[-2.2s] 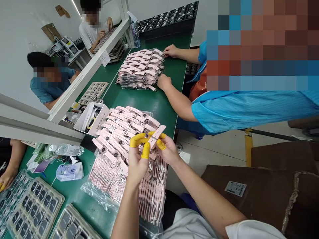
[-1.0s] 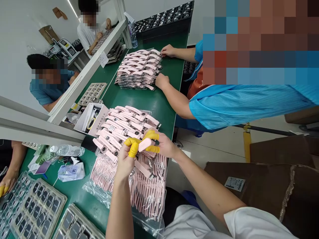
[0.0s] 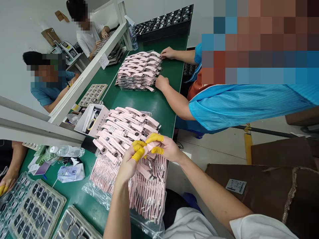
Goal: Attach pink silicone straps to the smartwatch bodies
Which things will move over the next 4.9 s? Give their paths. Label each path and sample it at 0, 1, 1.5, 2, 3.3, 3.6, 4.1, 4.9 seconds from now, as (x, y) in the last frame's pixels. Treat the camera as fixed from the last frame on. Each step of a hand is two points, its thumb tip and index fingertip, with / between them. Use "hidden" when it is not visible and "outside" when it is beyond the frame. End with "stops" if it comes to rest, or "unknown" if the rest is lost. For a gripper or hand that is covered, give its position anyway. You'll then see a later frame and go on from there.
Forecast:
left hand: (145, 148)/(146, 155) (146, 147)/(149, 153) (137, 149)/(141, 153) (145, 152)/(147, 157) (144, 149)/(145, 155) (143, 146)/(146, 149) (147, 151)/(150, 148) (139, 152)/(134, 150)
right hand: (152, 151)/(146, 144) (150, 153)/(146, 146) (146, 153)/(142, 139) (150, 156)/(145, 149) (148, 156)/(145, 152) (149, 154)/(146, 140) (155, 146)/(149, 143) (157, 144)/(158, 148)

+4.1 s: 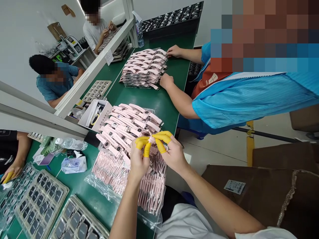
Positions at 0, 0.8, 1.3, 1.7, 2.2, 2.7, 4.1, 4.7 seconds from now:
smartwatch with pink strap: (152, 140) (151, 146) (157, 156) (156, 155) (157, 152) (158, 151) (153, 153) (151, 152)
left hand: (149, 146)/(152, 143) (142, 145)/(137, 144) (156, 158)/(155, 147) (152, 158)/(150, 153) (152, 155)/(157, 145) (158, 153)/(159, 143) (152, 149)/(148, 139) (147, 146)/(141, 143)
right hand: (157, 141)/(151, 138) (159, 139)/(160, 143) (155, 149)/(160, 151) (155, 147)/(160, 151) (156, 145)/(160, 147) (156, 145)/(159, 148) (158, 156)/(149, 151) (155, 155)/(151, 151)

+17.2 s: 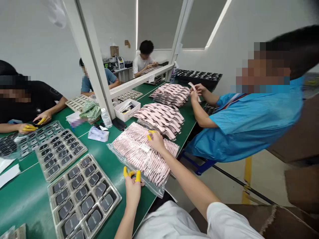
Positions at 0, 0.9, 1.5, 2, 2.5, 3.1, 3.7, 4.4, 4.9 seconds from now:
plastic bag of pink straps: (141, 154) (138, 155) (139, 155) (140, 153) (141, 153) (141, 153) (140, 153) (149, 155) (141, 151)
left hand: (139, 170)/(129, 166) (134, 171)/(130, 170) (135, 178)/(138, 163) (140, 177)/(142, 170) (138, 173)/(139, 166) (139, 174)/(139, 166) (135, 176)/(136, 168) (137, 178)/(132, 167) (142, 182)/(131, 166)
right hand: (147, 135)/(147, 131) (147, 134)/(149, 131) (145, 140)/(144, 134) (130, 167)/(127, 159) (136, 157)/(134, 149) (136, 158)/(133, 151) (136, 164)/(129, 161) (138, 174)/(131, 156) (138, 170)/(127, 159)

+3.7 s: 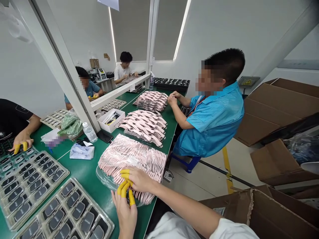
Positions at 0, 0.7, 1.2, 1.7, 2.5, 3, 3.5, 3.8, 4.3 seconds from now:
left hand: (128, 195)/(128, 185) (129, 197)/(122, 185) (135, 201)/(122, 185) (132, 196)/(119, 184) (125, 194)/(115, 185) (125, 193)/(110, 185) (122, 189)/(107, 185) (121, 188)/(106, 184) (120, 187)/(107, 181)
right hand: (127, 181)/(120, 178) (131, 191)/(121, 172) (130, 186)/(117, 177) (134, 189)/(115, 179) (131, 195)/(112, 179) (122, 186)/(112, 178) (111, 181)/(102, 166) (108, 184)/(106, 159) (117, 164)/(111, 156)

